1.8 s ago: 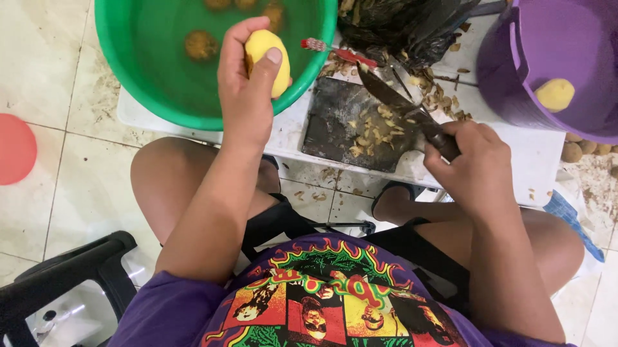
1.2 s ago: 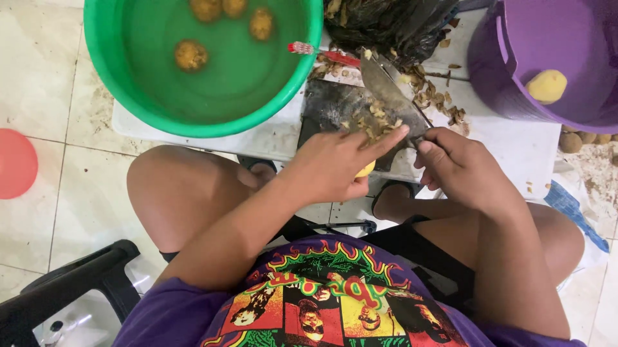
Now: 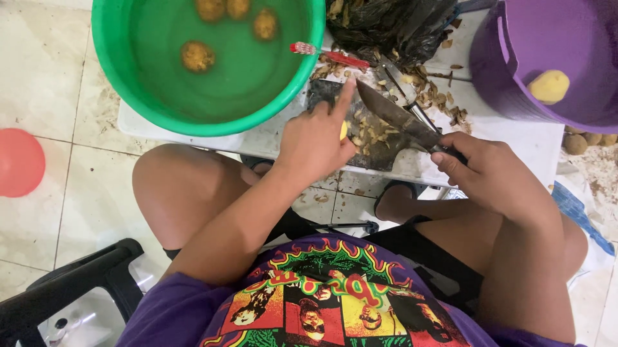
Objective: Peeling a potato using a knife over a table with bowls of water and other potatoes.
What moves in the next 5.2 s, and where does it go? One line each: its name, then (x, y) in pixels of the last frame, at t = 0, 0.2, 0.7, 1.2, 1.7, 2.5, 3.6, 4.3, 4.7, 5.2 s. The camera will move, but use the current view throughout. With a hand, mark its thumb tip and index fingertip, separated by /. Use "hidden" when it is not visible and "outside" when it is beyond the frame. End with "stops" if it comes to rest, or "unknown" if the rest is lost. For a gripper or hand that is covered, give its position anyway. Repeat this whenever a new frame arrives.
peeled yellow potato: (342, 130) (337, 122) (331, 102) (334, 88) (328, 86) (330, 86) (324, 88) (318, 90) (318, 89) (315, 94)
large kitchen knife with black handle: (404, 120) (411, 113) (410, 100) (413, 105) (395, 120) (378, 135) (373, 136) stops
left hand: (348, 140)/(350, 79) (349, 131)/(338, 74) (336, 100)/(326, 82) (334, 118)/(330, 50) (329, 121)/(328, 63) (341, 139)/(324, 52) (336, 133)/(319, 68) (334, 123)/(313, 74) (333, 128)/(313, 73) (333, 124)/(312, 79)
right hand: (437, 157)/(439, 158) (441, 151)/(447, 160) (439, 146)/(446, 134) (442, 140)/(452, 132) (427, 150)/(439, 138) (412, 161)/(425, 152) (405, 162)/(422, 157) (399, 160)/(415, 153) stops

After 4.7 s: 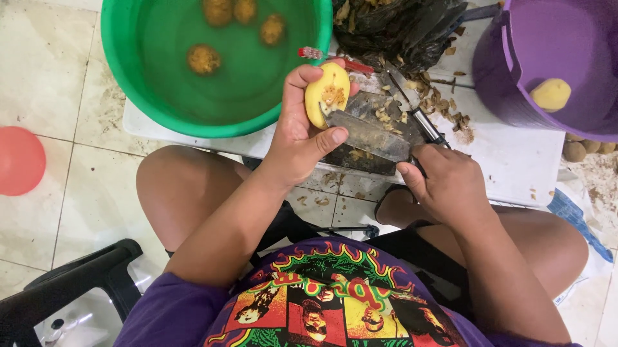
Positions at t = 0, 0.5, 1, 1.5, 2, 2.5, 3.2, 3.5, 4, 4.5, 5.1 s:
peeled yellow potato: (327, 93) (324, 99) (322, 100) (320, 102) (319, 100) (348, 124) (355, 135) (350, 119) (340, 95) (338, 97) (334, 98)
large kitchen knife with black handle: (377, 139) (378, 136) (383, 134) (384, 131) (401, 102) (433, 88) (423, 87) (413, 92) (416, 98) (399, 135) (393, 138)
left hand: (341, 132)/(323, 78) (341, 128)/(322, 83) (343, 122)/(324, 83) (346, 122)/(325, 81) (340, 115)/(319, 81) (358, 118)/(356, 118) (358, 105)/(342, 64) (344, 128)/(350, 93) (330, 110)/(339, 66) (344, 138)/(337, 53) (348, 133)/(337, 64)
right hand: (402, 166)/(418, 157) (401, 164)/(417, 157) (403, 160)/(419, 150) (404, 157)/(422, 152) (417, 147)/(428, 142) (444, 137)/(451, 137) (439, 134)/(446, 135) (434, 133)/(440, 137) (440, 138)/(451, 146) (435, 161)/(446, 155) (425, 161)/(444, 157)

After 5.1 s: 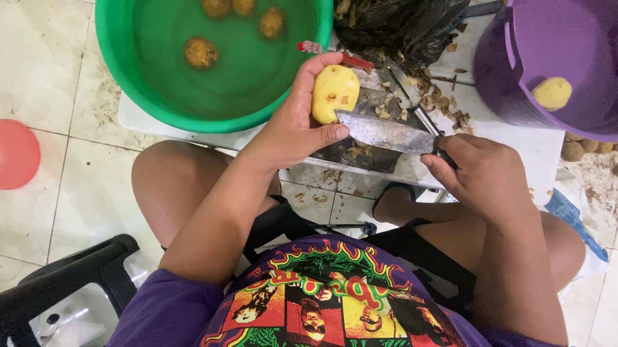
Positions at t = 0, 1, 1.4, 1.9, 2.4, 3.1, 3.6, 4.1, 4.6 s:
peeled yellow potato: (335, 93) (327, 97) (321, 101) (332, 105) (345, 109) (347, 113) (347, 116) (348, 108) (349, 100)
large kitchen knife with black handle: (394, 135) (392, 132) (392, 125) (409, 110) (426, 96) (423, 97) (422, 100) (422, 105) (395, 137)
left hand: (349, 130)/(339, 58) (342, 126)/(337, 67) (342, 121)/(339, 83) (328, 95)/(349, 79) (359, 129)/(355, 87) (351, 101)/(360, 93) (348, 110)/(341, 85) (344, 98)/(351, 84) (354, 140)/(349, 65)
right hand: (426, 159)/(444, 155) (419, 154)/(436, 146) (416, 149)/(439, 148) (429, 141)/(447, 136) (446, 136)/(461, 130) (446, 134)/(460, 130) (445, 136)/(460, 134) (446, 139)/(466, 142) (429, 160)/(444, 158)

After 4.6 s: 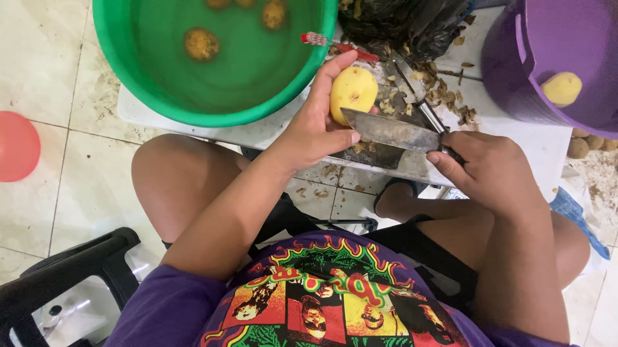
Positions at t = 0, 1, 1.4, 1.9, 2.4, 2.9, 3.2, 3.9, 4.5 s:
peeled yellow potato: (353, 94) (353, 94) (351, 92) (343, 93) (336, 94) (341, 94) (341, 91) (340, 93) (333, 100)
large kitchen knife with black handle: (399, 133) (397, 132) (398, 125) (401, 116) (425, 107) (444, 90) (422, 109) (406, 128) (405, 131)
left hand: (358, 135)/(354, 58) (360, 131)/(352, 59) (357, 122)/(353, 59) (354, 114)/(349, 64) (346, 91)/(345, 67) (361, 118)/(345, 65) (353, 103)/(351, 57) (359, 120)/(353, 63) (354, 127)/(352, 82)
right hand: (434, 156)/(449, 154) (431, 158)/(445, 156) (429, 153)/(444, 148) (425, 143)/(447, 141) (447, 131)/(474, 121) (461, 123)/(487, 118) (450, 140)/(463, 136) (439, 153)/(452, 145) (432, 152)/(451, 146)

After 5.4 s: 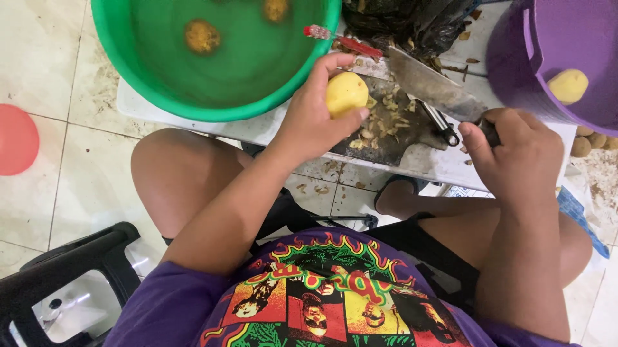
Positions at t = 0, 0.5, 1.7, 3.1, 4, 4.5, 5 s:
peeled yellow potato: (347, 94) (349, 91) (344, 107) (343, 86) stops
large kitchen knife with black handle: (440, 91) (409, 120) (407, 131) (436, 91) (410, 121) (403, 128) (405, 126)
left hand: (363, 113)/(353, 65) (361, 110)/(359, 67) (363, 130)/(352, 89) (348, 104)/(337, 68) (363, 126)/(348, 42) (362, 126)/(350, 43) (365, 120)/(352, 54)
right hand: (463, 124)/(486, 130) (441, 148)/(454, 140) (437, 151)/(458, 146) (458, 126)/(475, 126) (440, 146)/(455, 139) (433, 149)/(450, 142) (435, 147)/(453, 143)

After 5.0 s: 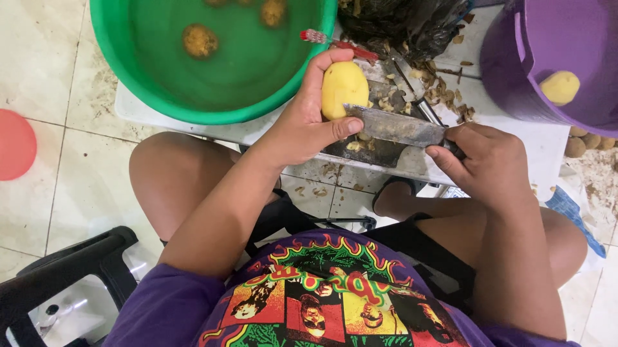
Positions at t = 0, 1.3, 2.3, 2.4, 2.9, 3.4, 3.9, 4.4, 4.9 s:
peeled yellow potato: (345, 91) (341, 97) (344, 110) (346, 108) (350, 106) (351, 101) (350, 97) (341, 92) (351, 93)
large kitchen knife with black handle: (402, 128) (404, 129) (434, 97) (437, 95) (434, 91) (432, 90) (416, 108) (412, 111) (399, 123)
left hand: (361, 122)/(349, 57) (363, 127)/(354, 70) (343, 89)/(359, 87) (342, 87)/(362, 71) (371, 124)/(344, 90) (371, 116)/(351, 78) (364, 114)/(356, 79) (350, 95)/(338, 72) (366, 114)/(359, 61)
right hand: (431, 148)/(449, 144) (431, 150)/(450, 144) (455, 132)/(474, 128) (456, 130)/(475, 127) (456, 126)/(473, 126) (453, 126)/(472, 132) (441, 137)/(457, 134) (439, 139)/(455, 136) (428, 146)/(445, 140)

